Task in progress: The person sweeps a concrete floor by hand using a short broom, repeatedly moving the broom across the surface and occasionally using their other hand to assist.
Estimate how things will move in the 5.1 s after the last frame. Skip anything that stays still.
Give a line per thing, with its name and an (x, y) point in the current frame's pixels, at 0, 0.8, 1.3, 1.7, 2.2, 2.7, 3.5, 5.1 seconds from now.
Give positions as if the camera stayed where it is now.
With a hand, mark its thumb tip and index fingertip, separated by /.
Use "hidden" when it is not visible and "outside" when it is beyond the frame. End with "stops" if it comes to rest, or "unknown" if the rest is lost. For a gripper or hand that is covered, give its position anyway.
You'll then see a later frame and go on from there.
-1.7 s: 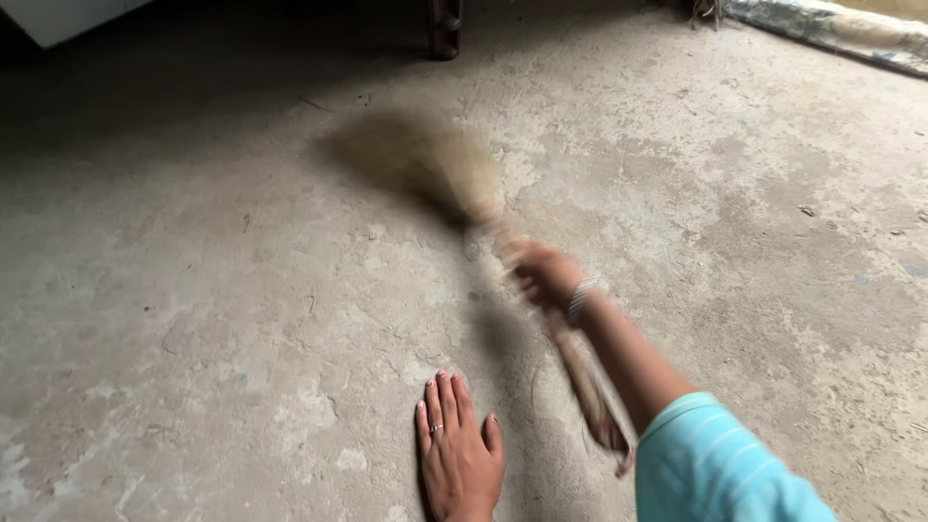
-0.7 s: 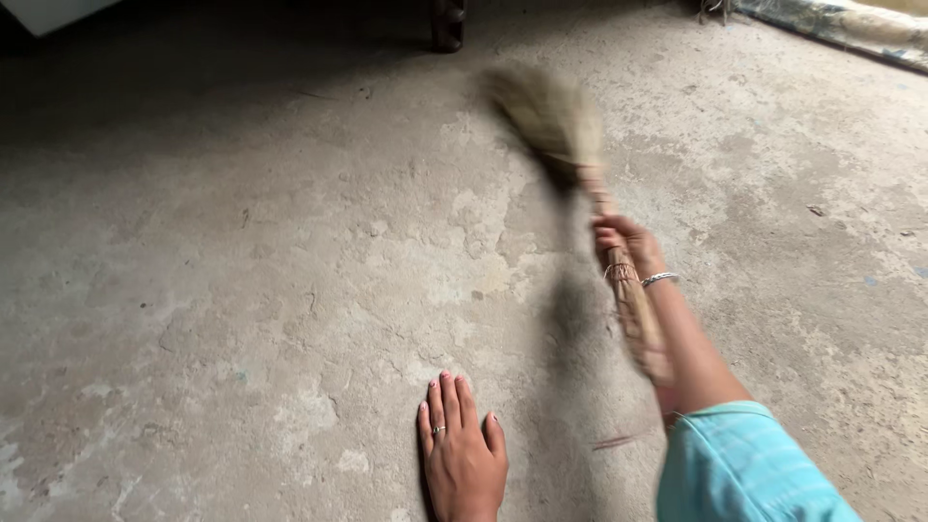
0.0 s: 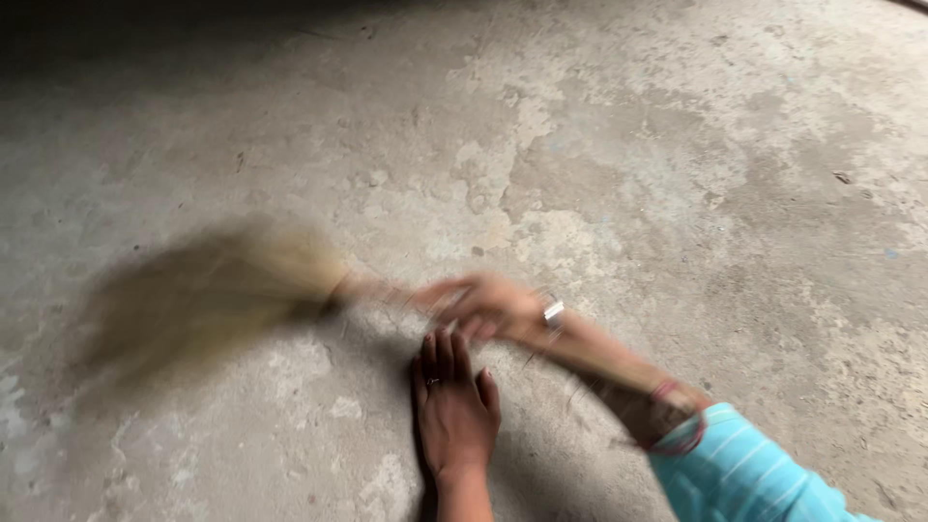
short straw broom: (370, 290) (307, 394) (722, 189) (315, 369) (734, 167) (445, 290) (387, 335) (449, 316)
left hand: (480, 373)/(457, 355) (473, 368)/(451, 338) (482, 368)/(449, 330) (492, 376)/(464, 335) (485, 368)/(452, 332) stops
right hand: (447, 315)/(424, 302) (398, 412)/(352, 381) (732, 199)/(723, 203) (413, 427)/(365, 371) (718, 200)/(740, 171) (521, 349)/(486, 314) (497, 383)/(449, 357) (532, 413)/(513, 367)

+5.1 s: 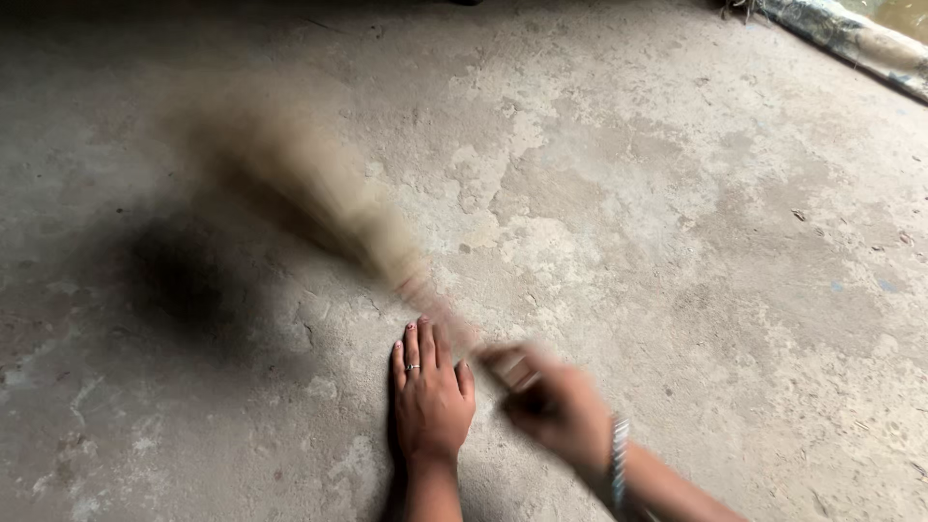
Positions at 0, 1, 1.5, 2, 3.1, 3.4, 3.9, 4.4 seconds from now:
short straw broom: (435, 307) (399, 282) (560, 253) (295, 289) (556, 277) (584, 218) (511, 274) (353, 277)
left hand: (462, 357)/(433, 321) (427, 322)/(385, 297) (581, 285)/(551, 236) (350, 306)/(318, 307) (574, 304)/(549, 261) (605, 259)/(589, 220) (536, 302)/(512, 265) (397, 286)/(339, 241)
right hand: (507, 408)/(493, 361) (549, 410)/(527, 372) (620, 327)/(607, 310) (626, 330)/(615, 314) (630, 315)/(621, 300) (645, 318)/(635, 304) (636, 312)/(625, 296) (623, 329)/(632, 299)

